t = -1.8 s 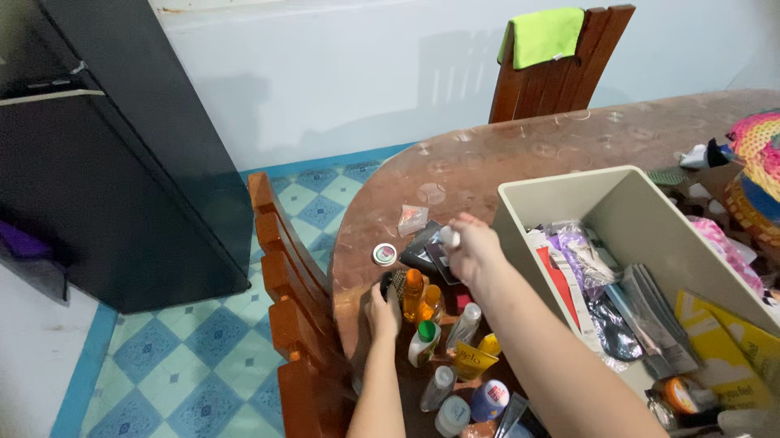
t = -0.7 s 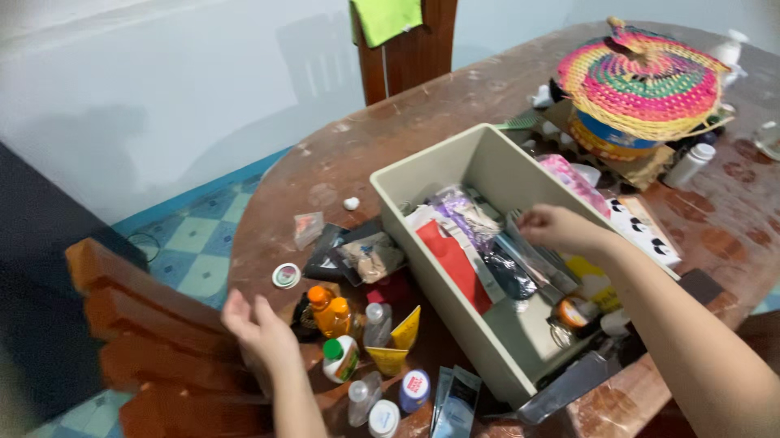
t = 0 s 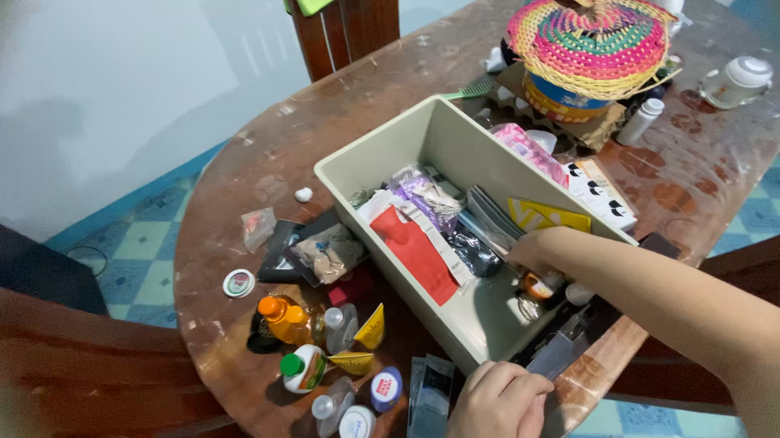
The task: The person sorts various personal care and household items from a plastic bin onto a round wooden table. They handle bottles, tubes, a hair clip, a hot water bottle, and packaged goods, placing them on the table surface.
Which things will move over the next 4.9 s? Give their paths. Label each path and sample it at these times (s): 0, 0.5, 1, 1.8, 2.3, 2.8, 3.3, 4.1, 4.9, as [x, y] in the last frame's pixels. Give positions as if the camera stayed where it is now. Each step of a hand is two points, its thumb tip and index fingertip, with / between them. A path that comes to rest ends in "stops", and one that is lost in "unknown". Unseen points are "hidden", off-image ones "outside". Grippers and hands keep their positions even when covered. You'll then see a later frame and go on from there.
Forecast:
orange jar with white lid: [541, 283] [537, 291] [496, 277] [398, 318] [237, 230] [280, 246] stops
white cotton ball: hidden hidden hidden [436, 277] [424, 221] [416, 228] [429, 221] hidden [259, 223]
left hand: [540, 400]/[544, 389] [530, 396]/[538, 384] [528, 392]/[533, 379] [434, 329]/[368, 291] [279, 241]/[217, 216] [292, 263]/[276, 243] [303, 194]/[289, 169] [307, 199]/[296, 186] [446, 279]/[439, 273]
right hand: [542, 271]/[520, 269] [535, 303]/[517, 288] [508, 285]/[481, 273] [436, 301]/[418, 272] [420, 232]/[416, 211] [413, 238]/[408, 214] [428, 203]/[410, 207] [515, 159]/[523, 143] [505, 278]/[506, 278]

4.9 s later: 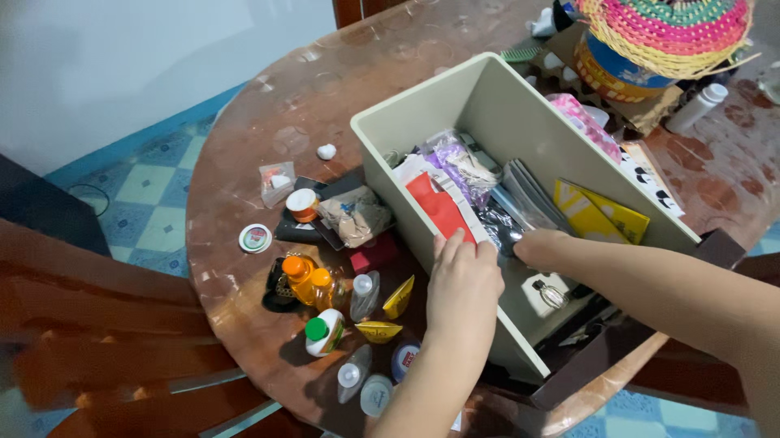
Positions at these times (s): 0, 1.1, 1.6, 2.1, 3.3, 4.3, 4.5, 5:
small clear bottle with black cap: [550, 294] [520, 254] [488, 294] [520, 310] [345, 330] [262, 263] stops
white cotton swab: hidden hidden [535, 239] [533, 248] hidden [460, 254] [459, 253] [450, 252]
left hand: [493, 264]/[486, 257] [501, 260]/[492, 246] [451, 314]/[466, 289] [471, 346]/[468, 327] [356, 286]/[336, 261] [265, 265]/[260, 262] [266, 265]/[260, 262] [255, 268]/[231, 254]
right hand: [536, 267]/[536, 266] [517, 246]/[517, 243] [516, 272]/[485, 257] [542, 282]/[484, 282] [417, 251]/[392, 239] [422, 238]/[401, 231] [422, 237]/[401, 230] [428, 209]/[403, 210]

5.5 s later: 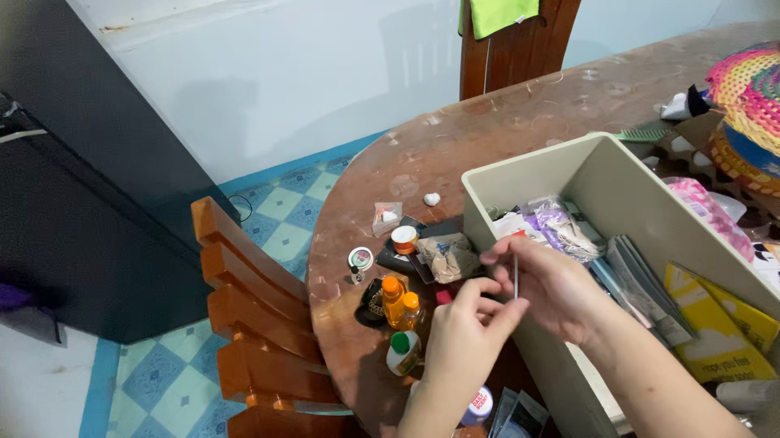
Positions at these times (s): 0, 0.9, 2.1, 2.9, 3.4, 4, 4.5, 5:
white cotton swab: [516, 276] [441, 239] [447, 201] [447, 201] [447, 201] [447, 201] hidden hidden
yellow printed packets: [719, 328] [719, 328] [694, 316] [599, 262] [576, 222] [402, 190] [418, 211] [418, 211]
stack of white printed sachets: [646, 287] [646, 287] [646, 287] [646, 287] [646, 287] [646, 287] [629, 264] [614, 260]
left hand: [523, 305]/[501, 290] [446, 271]/[433, 254] outside/[596, 397] [544, 328]/[490, 281] [522, 252]/[528, 254] [383, 190]/[386, 194] [501, 191]/[480, 170] [578, 253]/[576, 232]
right hand: [513, 241]/[496, 250] [576, 216]/[542, 211] [675, 288]/[700, 279] [651, 267]/[634, 227] [677, 200]/[623, 184] [720, 212]/[724, 200] [633, 252]/[640, 241] [629, 275]/[630, 269]

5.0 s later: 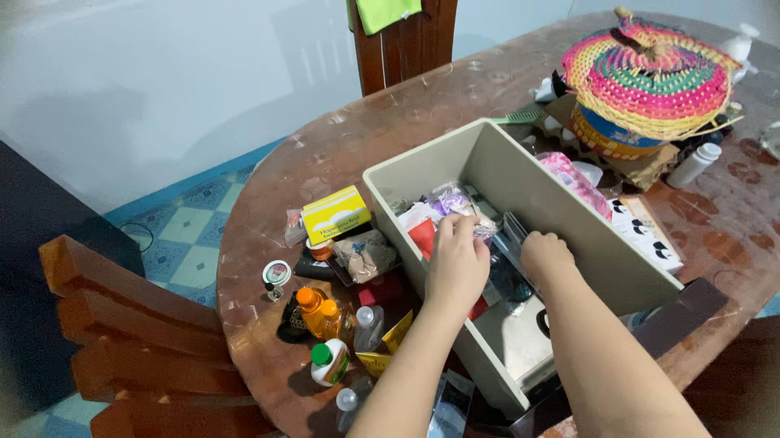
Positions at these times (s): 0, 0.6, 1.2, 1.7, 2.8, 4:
stack of white printed sachets: [518, 237] [522, 239] [547, 241] [599, 241] [567, 184] [476, 255]
black item in clear plastic bag: [508, 279] [508, 279] [508, 279] [527, 270] [491, 219] [502, 330]
left hand: [481, 238]/[477, 218] [479, 241]/[473, 224] [479, 237]/[471, 215] [489, 225]/[472, 213] [483, 257]/[506, 212] [429, 231]/[440, 231]
right hand: [534, 248]/[535, 242] [544, 251]/[541, 247] [559, 237]/[563, 229] [604, 229]/[608, 208] [584, 174]/[566, 171] [507, 228]/[485, 217]

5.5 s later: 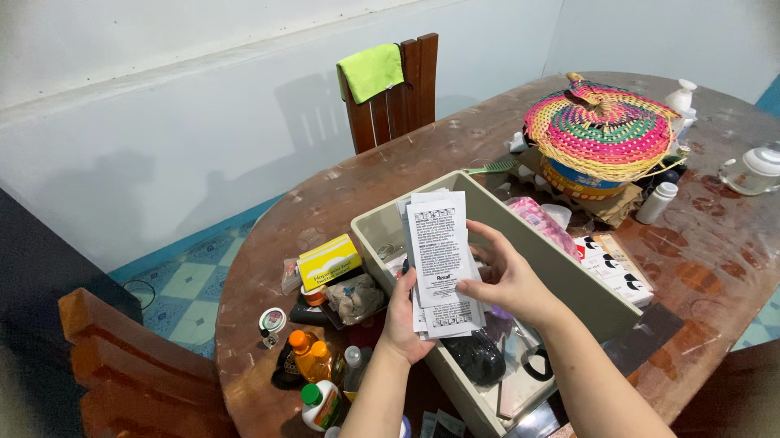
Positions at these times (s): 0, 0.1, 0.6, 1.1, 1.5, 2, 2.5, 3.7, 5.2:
stack of white printed sachets: [439, 265] [439, 265] [438, 267] [436, 266] [434, 265] [418, 266] [419, 265] [403, 262] [413, 252]
single white printed sachet: hidden hidden hidden hidden hidden hidden [499, 210] [460, 248] [434, 332]
left hand: [410, 269]/[450, 260] [410, 269]/[450, 261] [407, 269]/[447, 258] [405, 269]/[446, 259] [405, 275]/[444, 265] [425, 282]/[437, 262] [424, 277]/[416, 258] [428, 284]/[419, 264] [426, 285]/[432, 272]
right hand: [459, 289]/[462, 223] [460, 289]/[465, 224] [458, 290]/[465, 224] [455, 292]/[463, 224] [453, 294]/[462, 223] [437, 322]/[430, 252] [537, 219]/[525, 213] [500, 271]/[503, 278] [474, 319]/[490, 284]

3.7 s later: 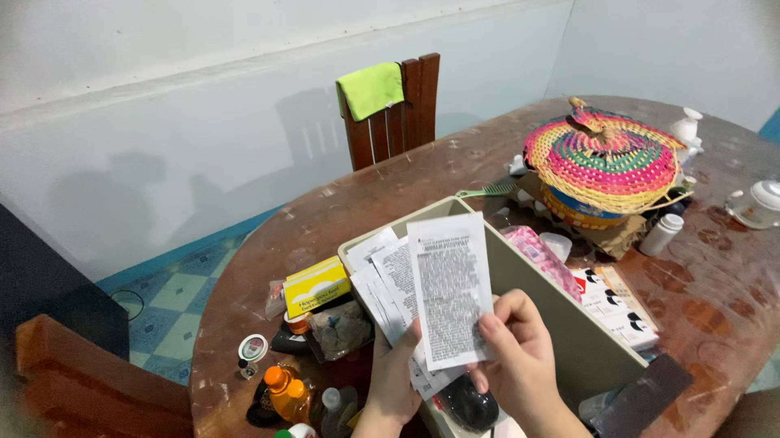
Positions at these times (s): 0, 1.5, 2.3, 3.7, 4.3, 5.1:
stack of white printed sachets: [390, 298] [401, 287] [399, 281] [379, 290] [279, 228] [340, 284]
single white printed sachet: [451, 290] [418, 391] [416, 367] [430, 279] hidden hidden
left hand: [416, 325]/[408, 299] [413, 326]/[421, 309] [415, 323]/[420, 305] [410, 316]/[406, 298] [300, 239]/[279, 231] [334, 298]/[344, 277]
right hand: [493, 318]/[497, 325] [463, 375]/[482, 338] [460, 337]/[468, 290] [445, 325]/[437, 330] [433, 331]/[441, 324] [446, 340]/[444, 308]

